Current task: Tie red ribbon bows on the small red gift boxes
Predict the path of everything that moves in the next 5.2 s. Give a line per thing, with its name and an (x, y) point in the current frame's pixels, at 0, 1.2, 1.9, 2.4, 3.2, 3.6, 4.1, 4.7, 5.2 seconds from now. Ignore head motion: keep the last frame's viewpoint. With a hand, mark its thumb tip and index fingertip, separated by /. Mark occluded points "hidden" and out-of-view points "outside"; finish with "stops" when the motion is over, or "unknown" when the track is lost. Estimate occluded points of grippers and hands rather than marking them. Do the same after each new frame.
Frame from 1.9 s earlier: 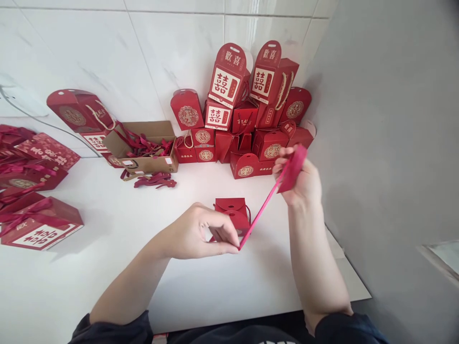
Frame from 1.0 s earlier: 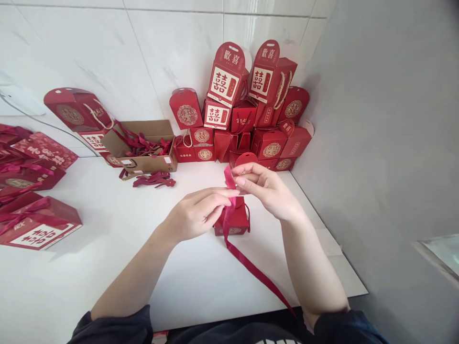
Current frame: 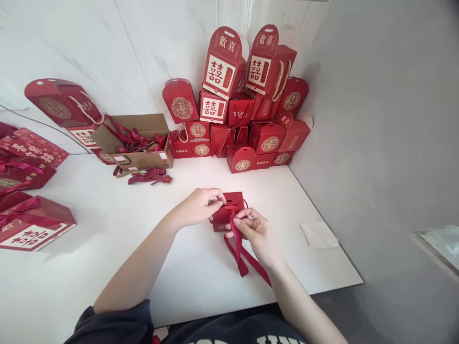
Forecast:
small red gift box with cord handle: (227, 211) (225, 216) (222, 215) (222, 216) (221, 217) (221, 218) (223, 216) (224, 215) (223, 219)
red satin ribbon: (237, 239) (243, 239) (244, 242) (243, 242) (243, 243) (243, 243) (236, 228) (243, 228) (239, 217)
left hand: (224, 203)/(226, 207) (220, 184)/(220, 191) (216, 192)/(215, 204) (217, 195)/(213, 206) (215, 198)/(208, 210) (217, 197)/(206, 210) (196, 179)/(195, 184) (219, 205)/(215, 202) (220, 210)/(210, 216)
right hand: (237, 219)/(239, 219) (240, 206)/(236, 209) (230, 200)/(230, 207) (224, 201)/(224, 209) (220, 205)/(221, 214) (224, 202)/(222, 203) (237, 199)/(236, 198) (245, 216)/(242, 226) (241, 215)/(245, 224)

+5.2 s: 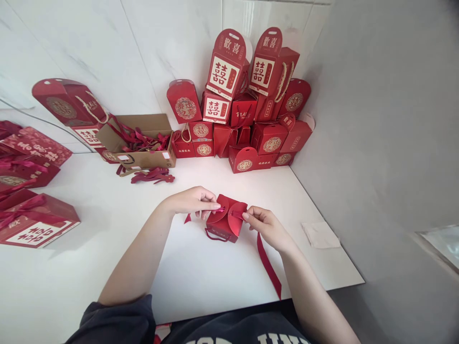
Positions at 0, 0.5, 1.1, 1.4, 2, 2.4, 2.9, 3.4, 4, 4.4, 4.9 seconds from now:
small red gift box with cord handle: (226, 218) (229, 221) (230, 223) (229, 223) (230, 229) (228, 221) (228, 221) (228, 221) (232, 225) (235, 227) (236, 229)
red satin ribbon: (242, 216) (240, 213) (230, 215) (231, 213) (232, 216) (220, 182) (224, 182) (226, 191) (256, 185) stops
left hand: (223, 209)/(213, 215) (215, 216)/(204, 219) (195, 224)/(190, 223) (190, 215)/(185, 219) (209, 171)/(215, 162) (227, 164)/(221, 168) (230, 165)/(226, 174) (225, 166)/(229, 172) (231, 233)/(247, 212) (235, 230)/(243, 218) (235, 220)/(242, 223)
right hand: (243, 214)/(247, 223) (248, 211)/(255, 219) (257, 206)/(266, 216) (277, 192)/(286, 200) (283, 150)/(280, 154) (235, 166)/(233, 171) (235, 163)/(230, 168) (226, 174)/(226, 180) (277, 157)/(277, 167) (271, 154)/(271, 166) (273, 155)/(273, 167)

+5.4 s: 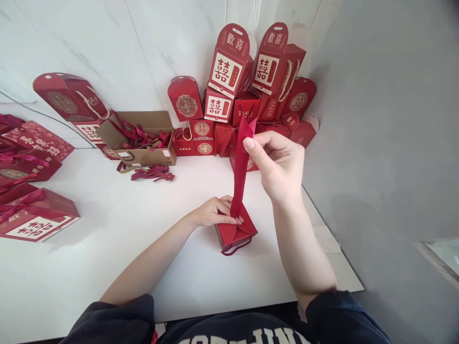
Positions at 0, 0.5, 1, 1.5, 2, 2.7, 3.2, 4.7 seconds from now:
red satin ribbon: (240, 177) (238, 206) (236, 206) (245, 215) (238, 215) (223, 229) (222, 230) (241, 221)
left hand: (236, 223)/(242, 222) (237, 223)/(242, 223) (238, 223)/(243, 221) (236, 215)/(241, 223) (239, 224)/(241, 225) (238, 225)/(242, 226) (238, 222)/(239, 225) (231, 208)/(233, 211)
right hand: (247, 138)/(245, 149) (251, 215)/(244, 217) (241, 200)/(239, 200) (266, 219)/(264, 221) (194, 250)/(197, 258) (239, 218)/(242, 217) (253, 243)/(244, 247) (241, 207)/(234, 209)

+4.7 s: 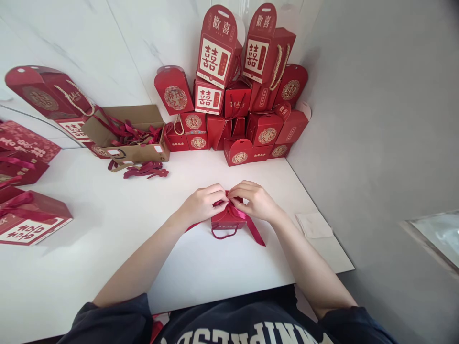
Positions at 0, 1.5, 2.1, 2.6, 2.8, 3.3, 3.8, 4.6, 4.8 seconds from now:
red satin ribbon: (235, 213) (236, 210) (236, 211) (237, 211) (237, 211) (238, 210) (236, 209) (236, 207) (238, 203)
right hand: (234, 200)/(228, 202) (238, 204)/(228, 198) (241, 202)/(233, 192) (241, 197)/(236, 194) (240, 201)/(235, 189) (238, 201)/(234, 194) (238, 197)/(236, 190) (238, 196)/(237, 196) (250, 191)/(245, 191)

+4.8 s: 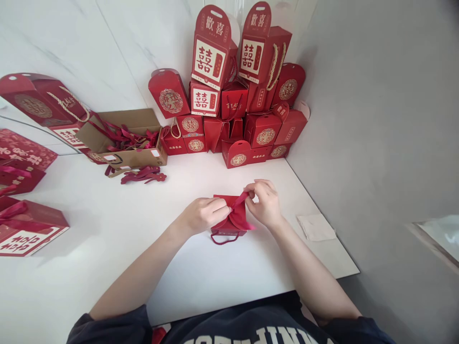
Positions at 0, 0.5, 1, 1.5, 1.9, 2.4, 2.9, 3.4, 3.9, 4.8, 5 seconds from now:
red satin ribbon: (237, 207) (238, 205) (236, 204) (233, 206) (231, 208) (226, 212) (232, 210) (229, 209) (223, 213) stops
left hand: (225, 209)/(222, 215) (227, 211)/(228, 213) (229, 210)/(227, 205) (222, 210)/(211, 206) (222, 213)/(209, 217) (206, 221)/(208, 227) (221, 210)/(226, 212) (227, 212)/(230, 208) (228, 215)/(229, 216) (214, 214)/(206, 219) (211, 219)/(204, 220)
right hand: (250, 195)/(244, 195) (261, 194)/(251, 196) (243, 200)/(243, 196) (250, 200)/(252, 195) (248, 202)/(256, 215) (247, 207)/(254, 215) (245, 209)/(251, 216) (243, 209)/(236, 210) (229, 213)/(222, 210) (241, 205)/(249, 218) (241, 213)/(248, 220)

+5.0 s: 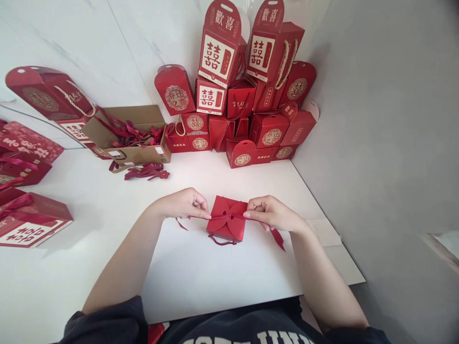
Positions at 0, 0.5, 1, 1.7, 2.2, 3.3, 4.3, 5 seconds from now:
left hand: (213, 219)/(206, 220) (203, 229)/(202, 231) (222, 221)/(225, 226) (230, 221)/(234, 213) (229, 223)/(233, 217) (229, 208)/(221, 210) (226, 211)/(228, 213) (224, 209)/(218, 208)
right hand: (244, 214)/(251, 222) (248, 220)/(254, 224) (246, 216)/(252, 220) (251, 223)/(244, 223) (232, 215)/(222, 212) (233, 213)/(230, 217) (234, 212)/(232, 211) (234, 213)/(231, 212)

